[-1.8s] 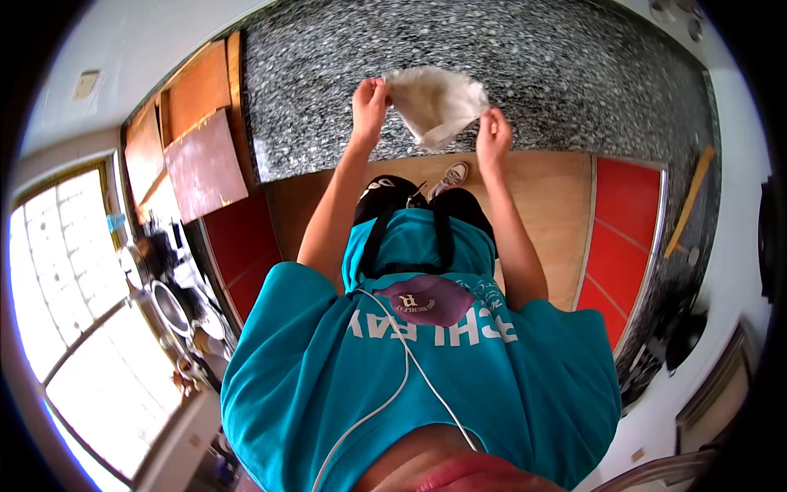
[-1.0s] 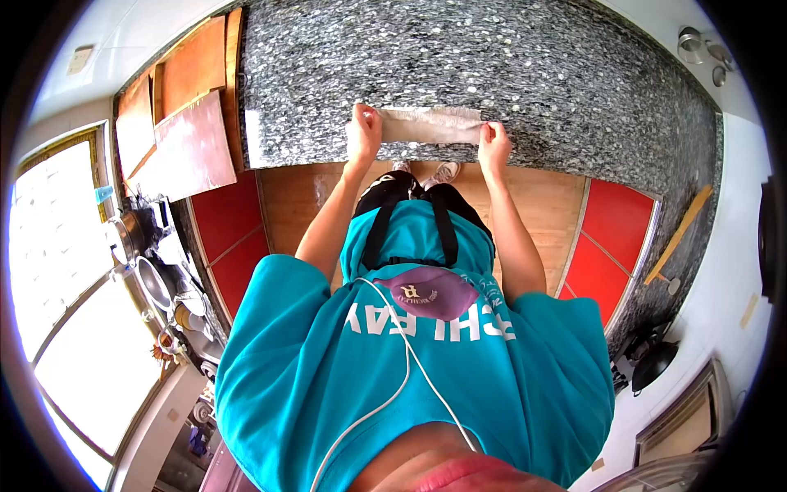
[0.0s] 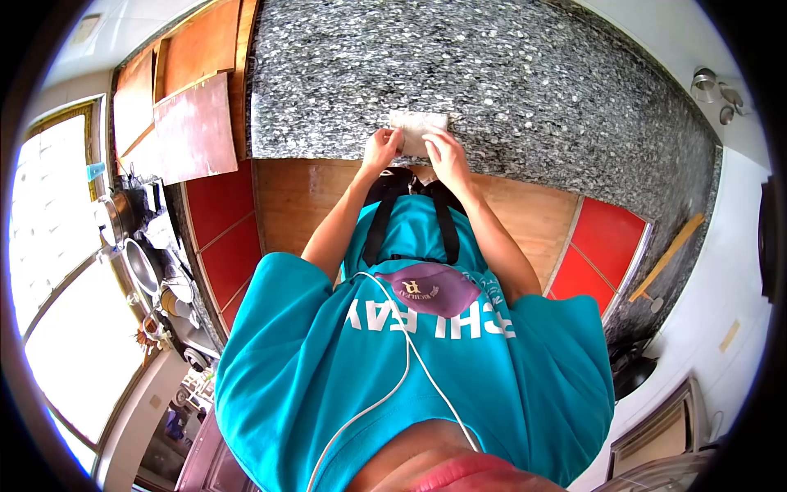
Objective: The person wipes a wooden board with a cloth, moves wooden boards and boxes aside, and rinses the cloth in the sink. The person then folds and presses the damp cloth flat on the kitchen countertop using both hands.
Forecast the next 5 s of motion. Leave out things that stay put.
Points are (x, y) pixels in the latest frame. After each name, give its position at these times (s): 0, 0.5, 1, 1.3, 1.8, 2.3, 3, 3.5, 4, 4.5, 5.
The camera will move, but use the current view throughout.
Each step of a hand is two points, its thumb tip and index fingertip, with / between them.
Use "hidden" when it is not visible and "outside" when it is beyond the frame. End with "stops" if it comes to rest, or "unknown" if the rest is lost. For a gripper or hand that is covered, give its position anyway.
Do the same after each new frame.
white cloth: (418, 132) (444, 134) (479, 97) (482, 104) (493, 19) (512, 110) (521, 146) (546, 86) (560, 96) (565, 29) (569, 125)
left hand: (402, 131)/(398, 136) (443, 158)/(451, 133) (490, 118)/(475, 89) (495, 129)/(480, 97) (503, 38)/(490, 12) (519, 139)/(515, 108) (520, 175)/(525, 146) (550, 108)/(546, 81) (566, 116)/(559, 89) (573, 45)/(564, 22) (572, 148)/(569, 121)
right hand: (429, 145)/(425, 135) (458, 157)/(447, 135) (488, 113)/(475, 98) (494, 125)/(483, 108) (502, 36)/(489, 23) (523, 135)/(514, 115) (525, 171)/(522, 155) (555, 108)/(544, 93) (570, 120)/(559, 103) (574, 50)/(563, 38) (577, 152)/(568, 136)

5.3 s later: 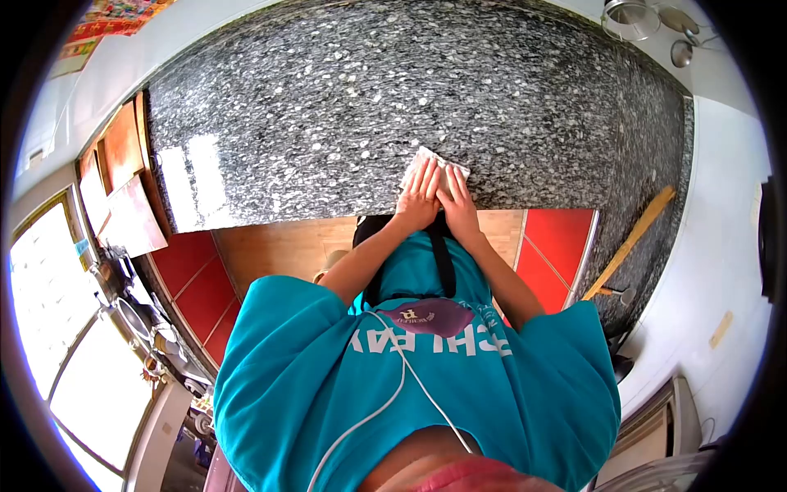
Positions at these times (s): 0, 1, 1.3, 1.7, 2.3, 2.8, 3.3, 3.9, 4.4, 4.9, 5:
white cloth: (435, 171) (445, 16) (453, 68) (475, 162) (495, 73) (495, 34) (503, 153) (526, 141) (529, 48) (548, 94) (553, 128)
left hand: (440, 197)/(437, 167) (458, 35)/(444, 9) (465, 92)/(451, 63) (479, 190)/(478, 159) (508, 97)/(497, 67) (507, 55)/(493, 29) (510, 179)/(507, 149) (535, 166)/(531, 137) (542, 68)/(528, 41) (560, 118)/(549, 91) (560, 155)/(555, 127)
right hand: (445, 197)/(435, 182) (464, 38)/(443, 23) (470, 95)/(452, 78) (486, 191)/(476, 178) (512, 99)/(498, 83) (509, 59)/(493, 44) (518, 181)/(508, 170) (536, 168)/(528, 155) (541, 69)/(528, 58) (560, 118)/(549, 103) (567, 154)/(558, 138)

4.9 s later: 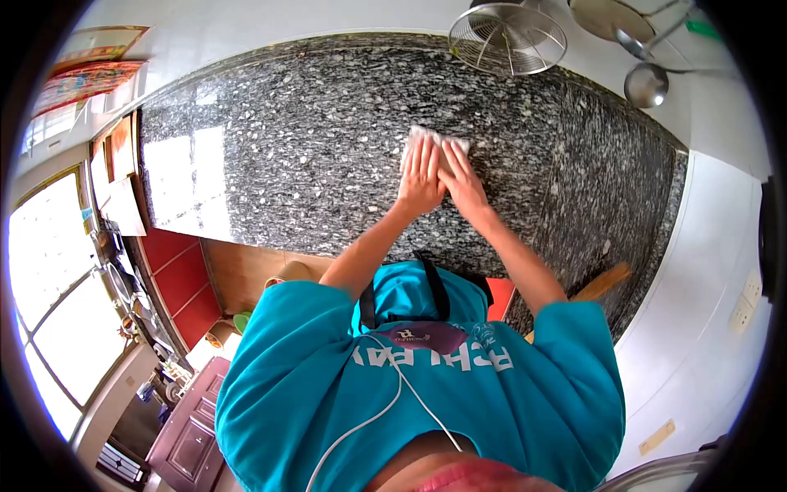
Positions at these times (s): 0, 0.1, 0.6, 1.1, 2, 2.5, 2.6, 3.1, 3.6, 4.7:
white cloth: (435, 150) (440, 188) (453, 178) (473, 105) (374, 241) (347, 238) (374, 237) (463, 225) (492, 122) (529, 157)
left hand: (447, 178)/(435, 146) (448, 218)/(442, 187) (461, 209)/(458, 175) (480, 134)/(474, 99) (380, 268)/(376, 243) (359, 258)/(345, 233) (383, 258)/(374, 233) (468, 250)/(467, 222) (505, 151)/(497, 117) (535, 188)/(536, 154)
right hand: (451, 177)/(435, 161) (455, 218)/(441, 200) (470, 207)/(457, 194) (482, 133)/(470, 119) (389, 266)/(376, 256) (360, 260)/(354, 252) (384, 261)/(377, 252) (470, 252)/(463, 241) (503, 152)/(493, 138) (532, 185)/(527, 177)

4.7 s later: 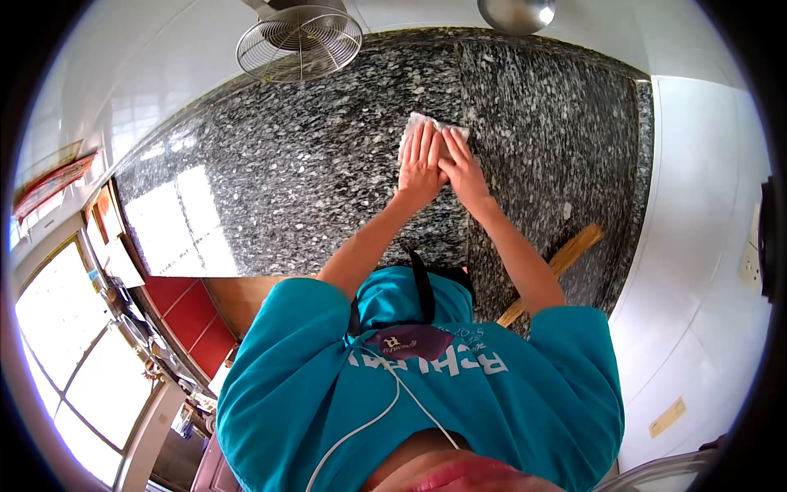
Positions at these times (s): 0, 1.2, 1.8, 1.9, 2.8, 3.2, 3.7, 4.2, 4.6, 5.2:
white cloth: (434, 135) (441, 227) (445, 101) (444, 89) (440, 241) (467, 193) (479, 89) (465, 189) (460, 245) (499, 171)
left hand: (449, 166)/(437, 131) (437, 260)/(445, 228) (454, 135)/(452, 97) (453, 120)/(449, 84) (437, 271)/(446, 241) (464, 228)/(472, 195) (479, 122)/(486, 85) (461, 220)/(472, 192) (451, 270)/(467, 247) (493, 200)/(509, 171)
right hand: (447, 164)/(439, 157) (440, 256)/(436, 239) (456, 134)/(442, 114) (453, 121)/(441, 105) (437, 272)/(436, 256) (470, 224)/(459, 208) (486, 120)/(473, 100) (466, 221)/(459, 203) (451, 272)/(453, 258) (496, 203)/(493, 186)

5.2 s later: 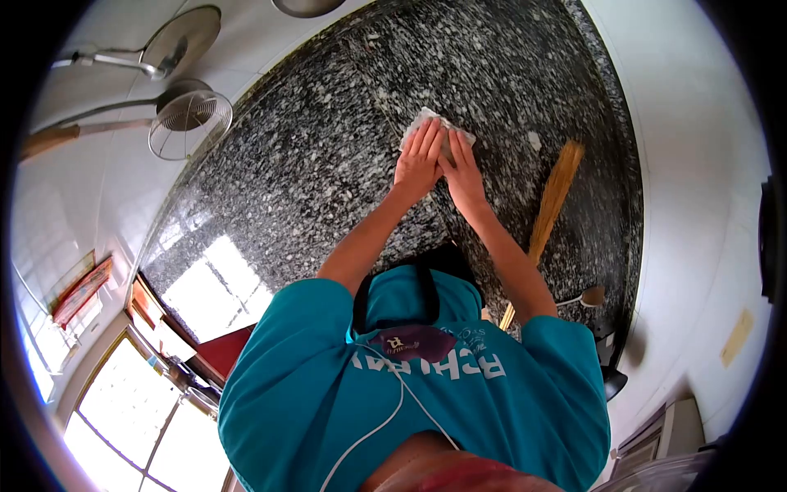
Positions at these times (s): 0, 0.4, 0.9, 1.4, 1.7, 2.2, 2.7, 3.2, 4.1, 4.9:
white cloth: (437, 133) (431, 76) (446, 193) (443, 217) (413, 190) (359, 169) (356, 217) (357, 235) (283, 113) (318, 274)
left hand: (445, 163)/(443, 128) (437, 104)/(435, 68) (449, 221)/(451, 193) (445, 241)/(446, 213) (421, 213)/(411, 185) (374, 188)/(349, 165) (344, 214)/(334, 200) (366, 254)/(361, 236) (292, 127)/(282, 107) (336, 290)/(319, 274)
right hand: (451, 165)/(438, 150) (444, 105)/(430, 86) (453, 223)/(443, 208) (446, 245)/(440, 229) (428, 217)/(413, 204) (379, 185)/(364, 178) (368, 203)/(362, 201) (382, 249)/(364, 237) (302, 127)/(290, 108) (343, 289)/(327, 277)

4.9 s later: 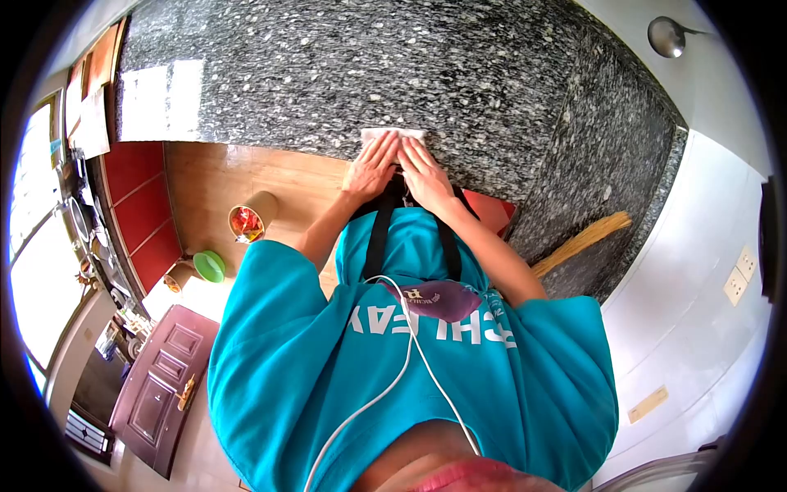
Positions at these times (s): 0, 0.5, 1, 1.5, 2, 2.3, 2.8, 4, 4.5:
white cloth: (393, 139) (417, 137) (470, 118) (486, 20) (554, 9) (557, 10) (507, 74) (437, 207) (457, 160)
left hand: (394, 168)/(398, 139) (419, 166)/(424, 136) (456, 132)/(466, 115) (491, 45)/(489, 19) (556, 25)/(559, 8) (557, 26)/(561, 11) (502, 97)/(516, 84) (429, 216)/(436, 211) (445, 161)/(447, 152)
right hand: (405, 174)/(401, 150) (425, 167)/(427, 145) (491, 132)/(490, 110) (504, 29)/(504, 22) (567, 22)/(571, 18) (560, 20)/(564, 15) (509, 94)/(512, 87) (447, 210)/(451, 208) (468, 155)/(471, 154)

